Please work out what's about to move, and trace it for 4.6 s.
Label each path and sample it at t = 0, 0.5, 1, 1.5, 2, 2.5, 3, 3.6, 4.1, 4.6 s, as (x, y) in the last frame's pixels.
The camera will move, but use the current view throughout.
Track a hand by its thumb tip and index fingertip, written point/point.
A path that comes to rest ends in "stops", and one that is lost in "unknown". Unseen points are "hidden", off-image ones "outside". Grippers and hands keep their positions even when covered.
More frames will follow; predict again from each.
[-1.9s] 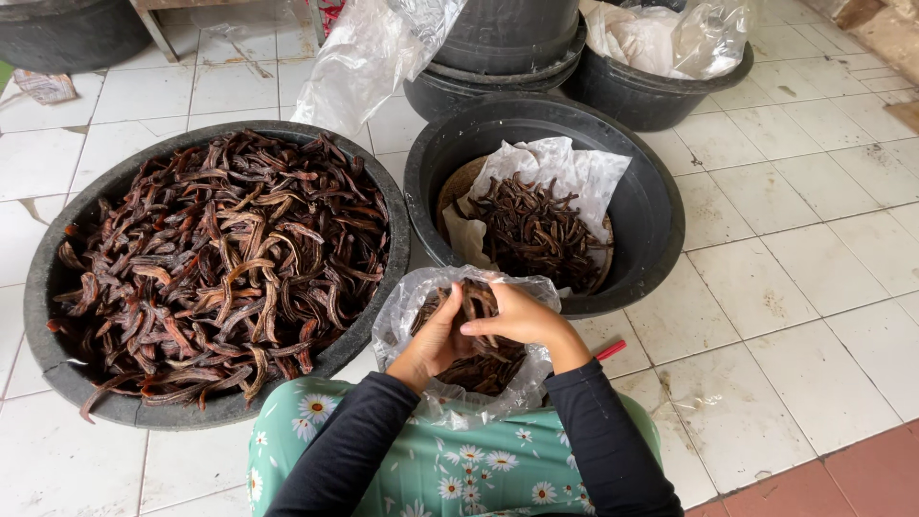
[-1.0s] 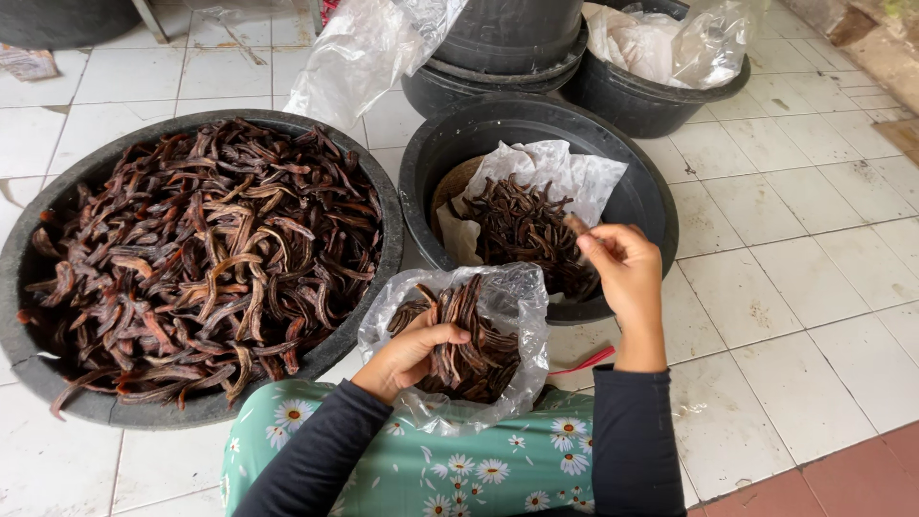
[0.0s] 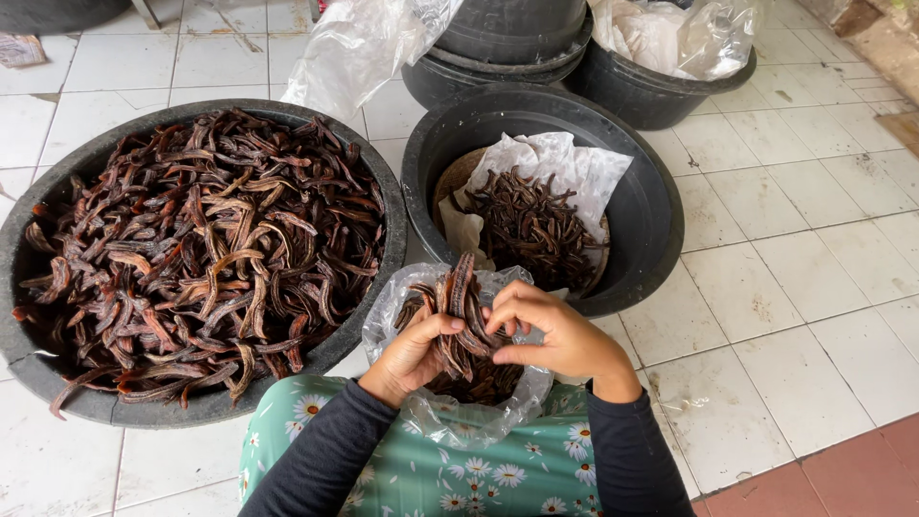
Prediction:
bunch of dried brown strips: (461, 316) (468, 333) (462, 324) (461, 311) (452, 299) (472, 296) (483, 286) (499, 281) (489, 274) (471, 284)
left hand: (457, 324)/(475, 292) (466, 348)/(493, 311) (461, 333)/(490, 301) (455, 300)/(471, 285) (424, 292)/(467, 283) (450, 308)/(451, 288) (384, 238)/(306, 189) (329, 221)/(224, 192) (475, 332)/(463, 274) (408, 276)/(403, 252)
right hand: (496, 362)/(492, 335) (598, 224)/(602, 209) (510, 294)/(504, 287) (487, 311)/(491, 261) (437, 345)/(471, 268) (461, 328)/(464, 276) (469, 315)/(478, 266) (480, 304)/(490, 263) (483, 293)/(484, 256) (459, 310)/(461, 261)

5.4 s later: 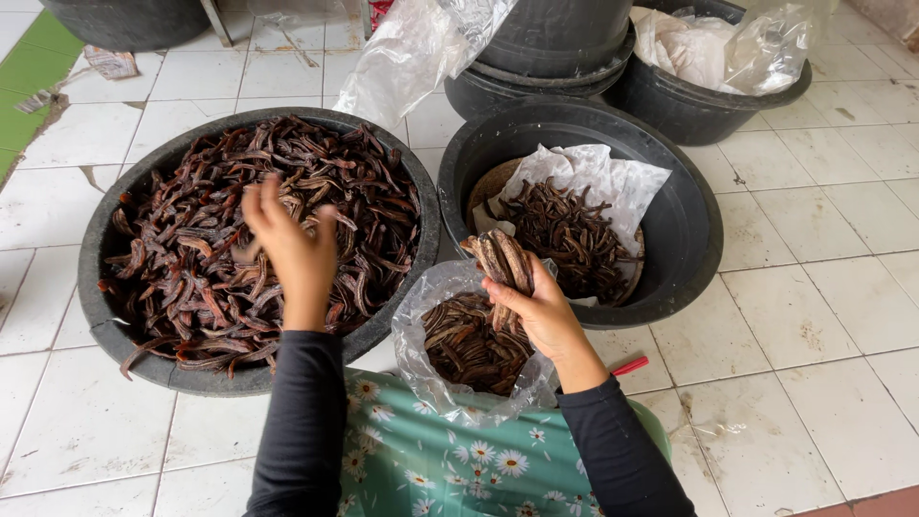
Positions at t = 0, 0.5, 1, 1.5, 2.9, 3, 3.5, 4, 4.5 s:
bunch of dried brown strips: (504, 270) (506, 268) (504, 273) (517, 270) (512, 264) (511, 264) (525, 268) (518, 268) (519, 264)
long curved dried strip: hidden hidden hidden hidden (482, 260) (483, 261) (459, 251) hidden hidden
left hand: (323, 204)/(268, 178) (490, 297)/(473, 258) (473, 282)/(471, 278) (475, 295)/(447, 243) (495, 306)/(493, 278) (494, 309)/(487, 283) (421, 261)/(432, 249) (392, 222)/(384, 204) (484, 289)/(490, 254)
right hand: (495, 286)/(497, 251) (505, 292)/(512, 251) (499, 286)/(509, 251) (509, 278)/(520, 244) (507, 283)/(519, 249) (501, 287)/(515, 250) (514, 280)/(522, 254) stops

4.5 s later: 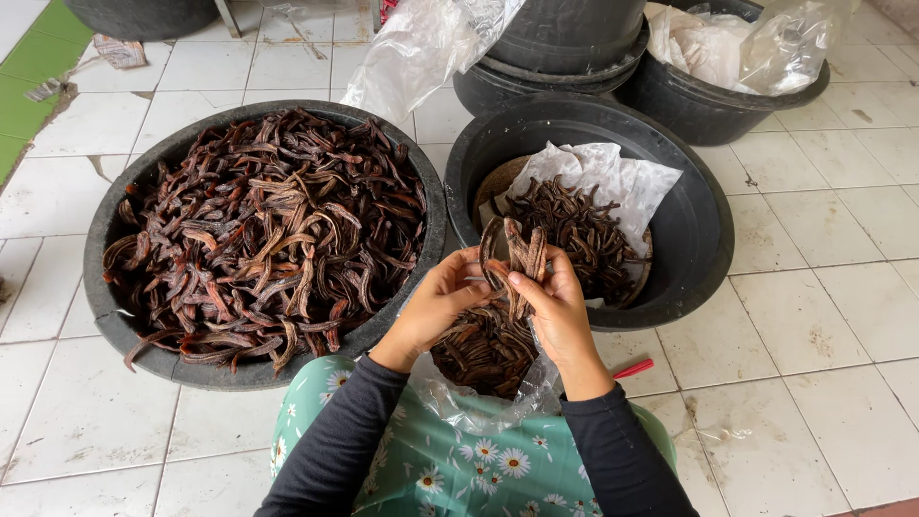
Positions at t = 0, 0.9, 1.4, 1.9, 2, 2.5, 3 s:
left hand: (485, 290)/(491, 254) (434, 251)/(417, 226) (491, 294)/(489, 270) (345, 194)/(292, 163) (377, 203)/(331, 172) (468, 265)/(467, 266) (468, 281)/(466, 254)
right hand: (514, 277)/(524, 248) (518, 275)/(528, 249) (506, 285)/(517, 252) (517, 277)/(528, 250) (515, 278)/(522, 250) (504, 287)/(503, 264) (497, 290)/(494, 264)

